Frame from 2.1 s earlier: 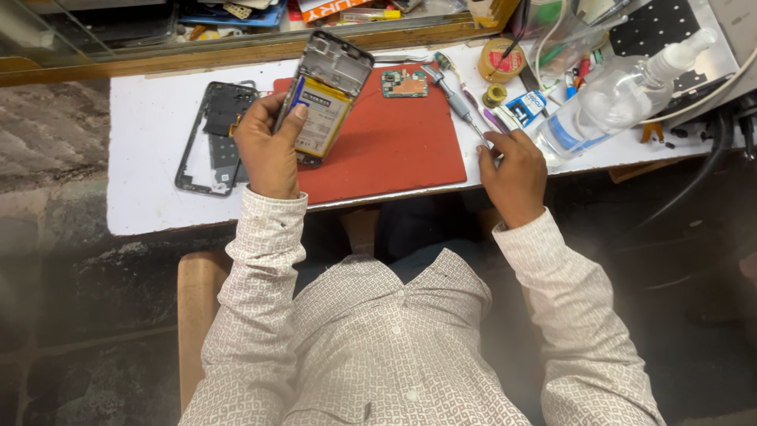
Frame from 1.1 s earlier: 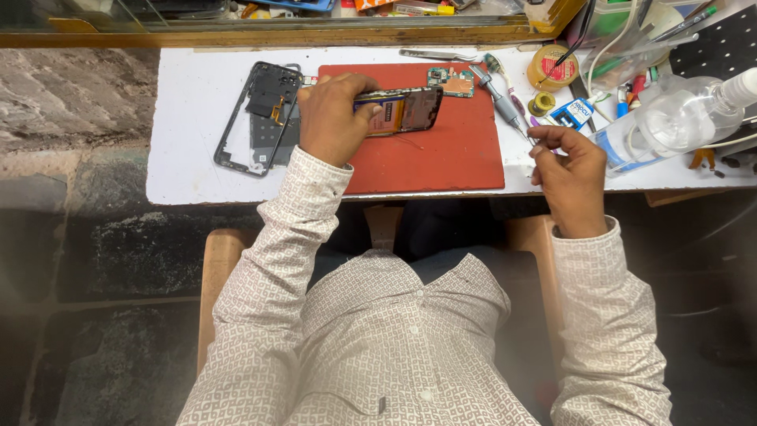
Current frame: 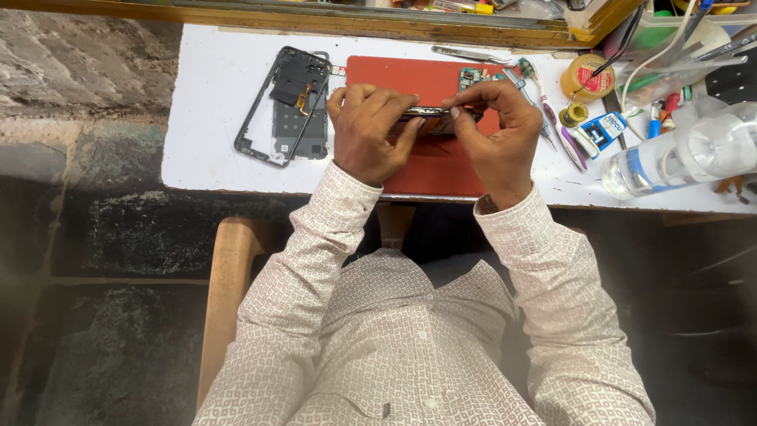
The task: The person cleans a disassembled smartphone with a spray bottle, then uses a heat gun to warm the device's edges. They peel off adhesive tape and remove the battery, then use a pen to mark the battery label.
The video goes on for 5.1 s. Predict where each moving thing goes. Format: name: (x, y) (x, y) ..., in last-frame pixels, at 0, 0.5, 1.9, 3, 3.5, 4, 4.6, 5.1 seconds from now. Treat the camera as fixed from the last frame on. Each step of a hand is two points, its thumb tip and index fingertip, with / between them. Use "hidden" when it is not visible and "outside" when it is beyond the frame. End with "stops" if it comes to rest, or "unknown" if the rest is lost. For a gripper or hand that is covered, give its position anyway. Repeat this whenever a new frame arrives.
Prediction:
left hand: (420, 123)/(416, 100) (421, 123)/(418, 100) (422, 123)/(419, 102) (422, 125)/(417, 105) (421, 126)/(417, 107) (420, 122)/(417, 100) (421, 106)/(413, 101) (410, 103)/(405, 103)
right hand: (456, 108)/(461, 99) (451, 107)/(455, 102) (448, 112)/(450, 107) (439, 103)/(442, 91) (441, 104)/(439, 91) (448, 90)/(446, 76) (491, 124)/(497, 116) (484, 134)/(491, 127)

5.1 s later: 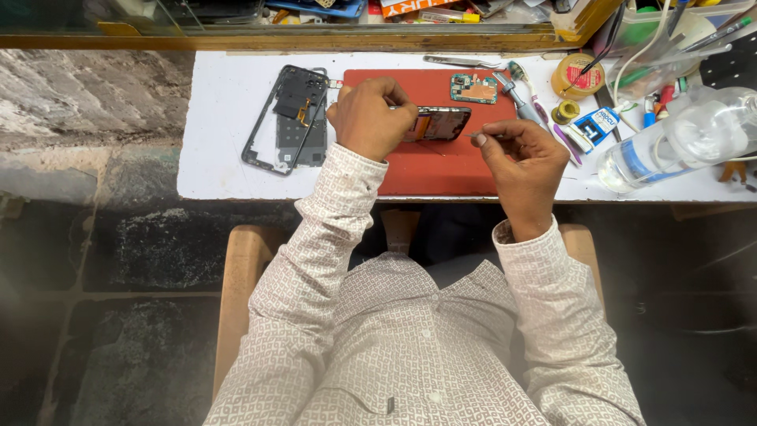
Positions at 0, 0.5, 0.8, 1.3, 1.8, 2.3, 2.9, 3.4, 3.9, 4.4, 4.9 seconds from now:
opened smartphone body with battery: (420, 123) (410, 120) (412, 114) (421, 114) (436, 102) (436, 111) (403, 118) (416, 146) (423, 147) (419, 148) (414, 146)
left hand: (409, 111)/(404, 111) (409, 110)/(401, 102) (408, 102)/(402, 95) (408, 96)/(411, 100) (412, 95)/(418, 94) (428, 105)/(419, 89) (393, 120)/(399, 98) (409, 147)/(416, 130) (431, 151)/(423, 141) (424, 153)/(419, 143) (415, 151)/(414, 138)
right hand: (481, 136)/(487, 129) (470, 128)/(475, 125) (481, 121)/(488, 117) (483, 95)/(489, 84) (458, 129)/(461, 125) (454, 126)/(455, 119) (544, 166)/(547, 156) (526, 161)/(526, 153) (480, 136)/(482, 129) (527, 173)/(532, 167) (616, 159)/(671, 155)

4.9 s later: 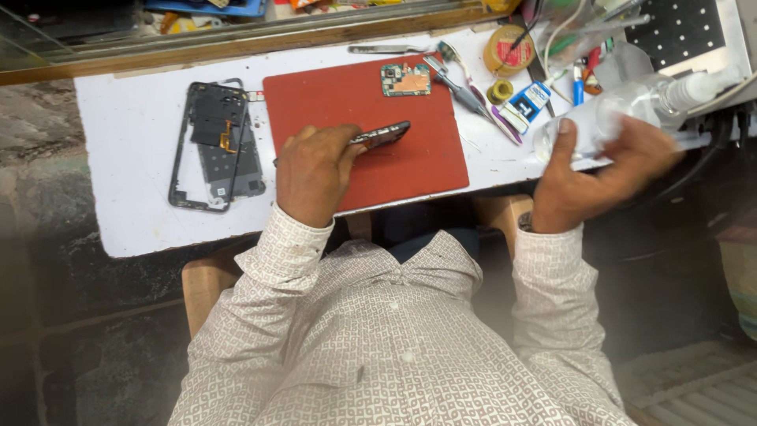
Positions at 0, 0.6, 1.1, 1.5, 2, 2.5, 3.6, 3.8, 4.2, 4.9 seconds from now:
opened smartphone body with battery: (358, 142) (356, 139) (359, 139) (361, 138) (360, 137) (362, 136) (370, 137) stops
grey precision screwdriver: (462, 95) (462, 95) (462, 95) (465, 80) (475, 70) (470, 79) (467, 134) stops
tiny thin metal strip: hidden hidden (473, 141) (473, 141) (473, 141) (473, 141) (395, 127) hidden hidden hidden
purple and white toothbrush: (479, 95) (479, 95) (479, 66) (480, 87) stops
left hand: (361, 146)/(357, 133) (359, 143)/(354, 133) (362, 142)/(357, 132) (363, 142)/(358, 132) (364, 141)/(358, 132) (366, 141)/(360, 130) (381, 138)/(368, 133) stops
right hand: (556, 124)/(605, 119) (589, 124)/(674, 113) (486, 82)/(485, 82) (473, 100)/(483, 88) (499, 70)/(495, 76) (500, 77)/(500, 88) (400, 129)/(395, 121) (401, 129)/(392, 120) (400, 130)/(392, 120) (394, 140)/(387, 127)

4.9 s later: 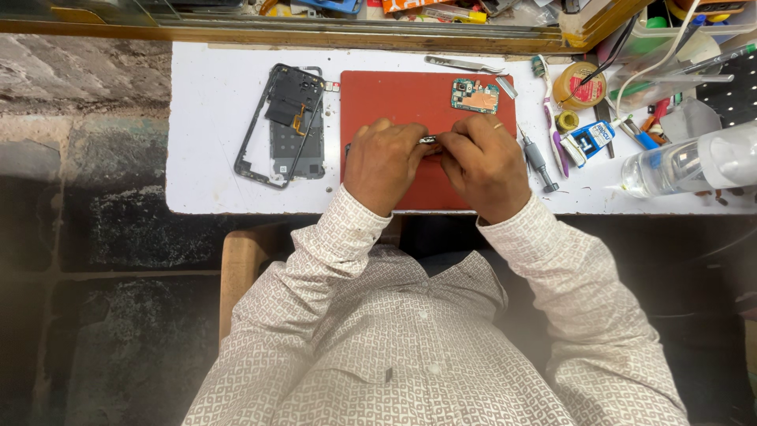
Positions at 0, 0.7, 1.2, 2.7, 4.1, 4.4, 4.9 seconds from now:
right hand: (446, 151)/(443, 138) (453, 140)/(447, 133) (450, 137)/(447, 131) (446, 137)/(444, 129) (441, 134)/(441, 125) stops

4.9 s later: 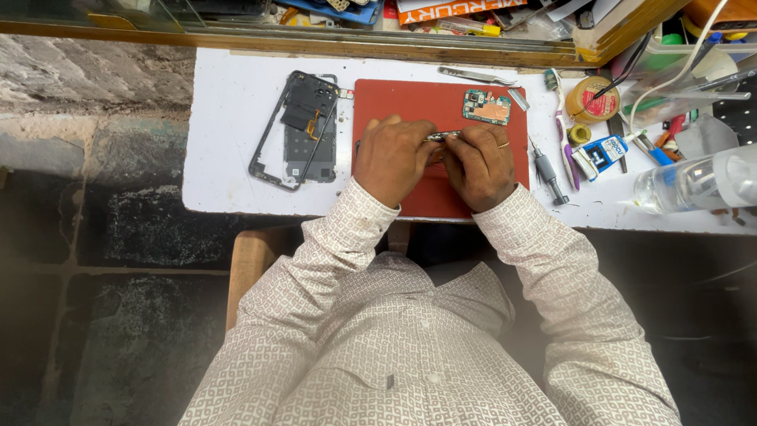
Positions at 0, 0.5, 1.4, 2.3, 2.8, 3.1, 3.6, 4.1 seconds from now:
opened smartphone body with battery: (433, 141) (434, 143) (435, 144) (438, 141) (436, 145) (438, 136) (435, 128) (447, 114)
left hand: (439, 145)/(429, 140) (440, 145)/(431, 141) (440, 147)/(434, 142) (441, 143)/(433, 141) (444, 149)/(432, 142) (439, 134)/(429, 123) (431, 115)/(427, 108) (436, 108)/(430, 101)
right hand: (447, 141)/(451, 136) (453, 145)/(455, 137) (451, 148)/(451, 140) (447, 146)/(447, 138) (484, 143)/(486, 138) (493, 144)/(499, 137) (469, 123)/(476, 114) (513, 126)/(521, 125)

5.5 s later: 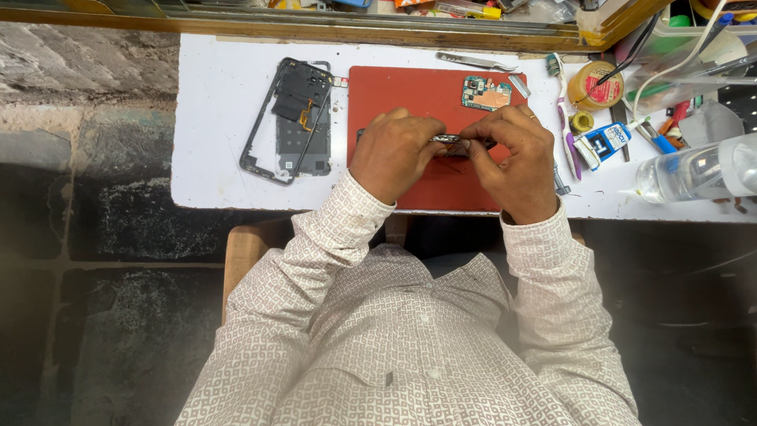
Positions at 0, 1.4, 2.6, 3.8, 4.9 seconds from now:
tiny thin metal strip: hidden hidden hidden (466, 103) (457, 136)
right hand: (471, 142)/(467, 136) (467, 136)/(462, 132) (466, 136)/(460, 129) (476, 110)/(474, 100) (463, 142)/(468, 135)

